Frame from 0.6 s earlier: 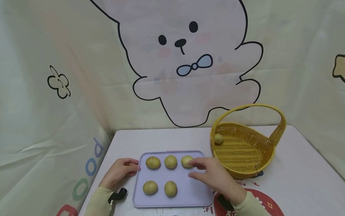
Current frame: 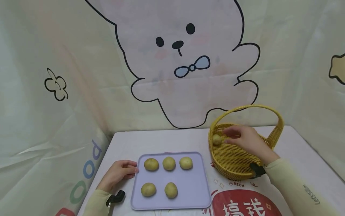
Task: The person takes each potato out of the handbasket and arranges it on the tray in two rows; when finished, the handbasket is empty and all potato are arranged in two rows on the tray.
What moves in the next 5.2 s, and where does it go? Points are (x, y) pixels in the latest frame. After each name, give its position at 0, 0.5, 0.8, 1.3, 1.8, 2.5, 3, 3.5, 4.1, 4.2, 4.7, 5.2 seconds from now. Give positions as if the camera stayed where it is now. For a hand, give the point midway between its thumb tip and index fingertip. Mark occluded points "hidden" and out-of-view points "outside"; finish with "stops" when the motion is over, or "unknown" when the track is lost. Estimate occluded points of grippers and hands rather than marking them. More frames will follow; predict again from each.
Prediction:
small yellow potato: (217, 140) (217, 140) (216, 139) (216, 139) (219, 138) (216, 156) (193, 171) (190, 180) (188, 185) stops
right hand: (226, 137) (222, 135) (220, 137) (219, 139) (222, 137) (220, 157) (197, 171) (192, 181) (190, 186) stops

